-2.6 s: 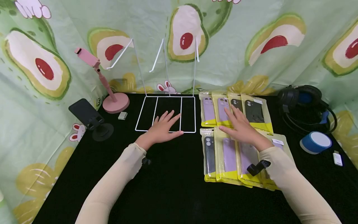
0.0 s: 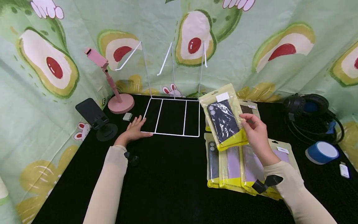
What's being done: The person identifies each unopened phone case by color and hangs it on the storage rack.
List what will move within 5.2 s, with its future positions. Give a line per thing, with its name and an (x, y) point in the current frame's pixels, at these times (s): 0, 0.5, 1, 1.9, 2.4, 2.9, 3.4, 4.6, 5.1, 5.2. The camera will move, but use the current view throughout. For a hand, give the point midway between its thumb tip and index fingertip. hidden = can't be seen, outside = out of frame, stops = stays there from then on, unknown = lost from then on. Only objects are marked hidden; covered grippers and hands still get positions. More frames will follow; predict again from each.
packaged black phone case: (223, 118) (190, 117) (173, 108) (181, 76) (181, 71) (174, 65) stops
right hand: (240, 118) (211, 118) (195, 108) (197, 78) (194, 77) (205, 91) (227, 111) (251, 118) stops

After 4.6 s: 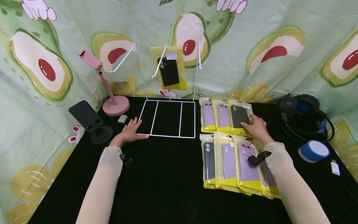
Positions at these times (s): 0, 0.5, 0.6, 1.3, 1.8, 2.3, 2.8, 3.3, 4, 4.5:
packaged black phone case: (241, 117) (241, 117) (241, 117) (238, 111) (195, 122) (165, 114) (166, 105) (165, 101) (171, 76) (169, 81)
right hand: (245, 119) (246, 120) (246, 119) (245, 113) (209, 123) (186, 118) (184, 109) (181, 106) (182, 86) (188, 93)

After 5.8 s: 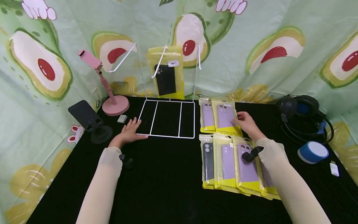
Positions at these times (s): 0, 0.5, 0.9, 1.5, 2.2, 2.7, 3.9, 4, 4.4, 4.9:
packaged purple phone case: (226, 116) (226, 116) (223, 116) (225, 112) (214, 104) (206, 101) (203, 78) (204, 75) (202, 75) (196, 69)
right hand: (234, 116) (230, 117) (230, 118) (233, 112) (230, 107) (223, 104) (215, 83) (214, 81) (213, 84) (223, 95)

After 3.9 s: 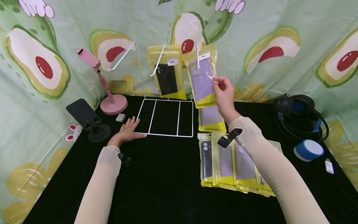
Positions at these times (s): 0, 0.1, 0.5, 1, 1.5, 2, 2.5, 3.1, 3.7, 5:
packaged purple phone case: (202, 77) (202, 74) (200, 74) (195, 68) (195, 68) (195, 68) (195, 68) (195, 68) (195, 68) hidden
packaged purple phone case: (211, 115) (211, 115) (211, 115) (211, 115) (211, 115) (210, 114) (209, 116) (214, 109) (221, 100) (200, 81)
right hand: (213, 82) (212, 80) (211, 83) (221, 94) (225, 111) (217, 116) (218, 119) (226, 113) (237, 109) (215, 90)

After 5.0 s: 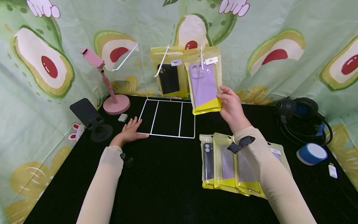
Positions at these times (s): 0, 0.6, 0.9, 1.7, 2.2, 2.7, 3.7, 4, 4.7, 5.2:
packaged purple phone case: (204, 82) (201, 72) stops
packaged purple phone case: (276, 154) (276, 154) (276, 154) (276, 154) (276, 154) (275, 169) (244, 143) (228, 129) (207, 101) (204, 95)
right hand: (218, 91) (220, 96) (230, 107) (264, 139) (282, 158) (278, 162) (254, 135) (240, 123) (223, 97) (219, 91)

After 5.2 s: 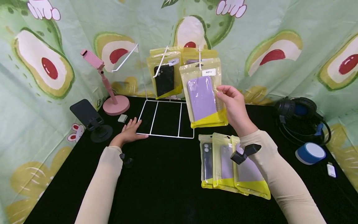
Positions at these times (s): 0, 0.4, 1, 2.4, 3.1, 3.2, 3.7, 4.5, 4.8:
packaged purple phone case: (202, 95) (201, 85) (197, 78) stops
packaged purple phone case: (249, 169) (249, 169) (249, 169) (249, 165) (249, 165) (249, 164) (235, 141) hidden hidden
right hand: (217, 91) (214, 83) (217, 91) (258, 152) (255, 157) (255, 155) (244, 134) (217, 99) (216, 95)

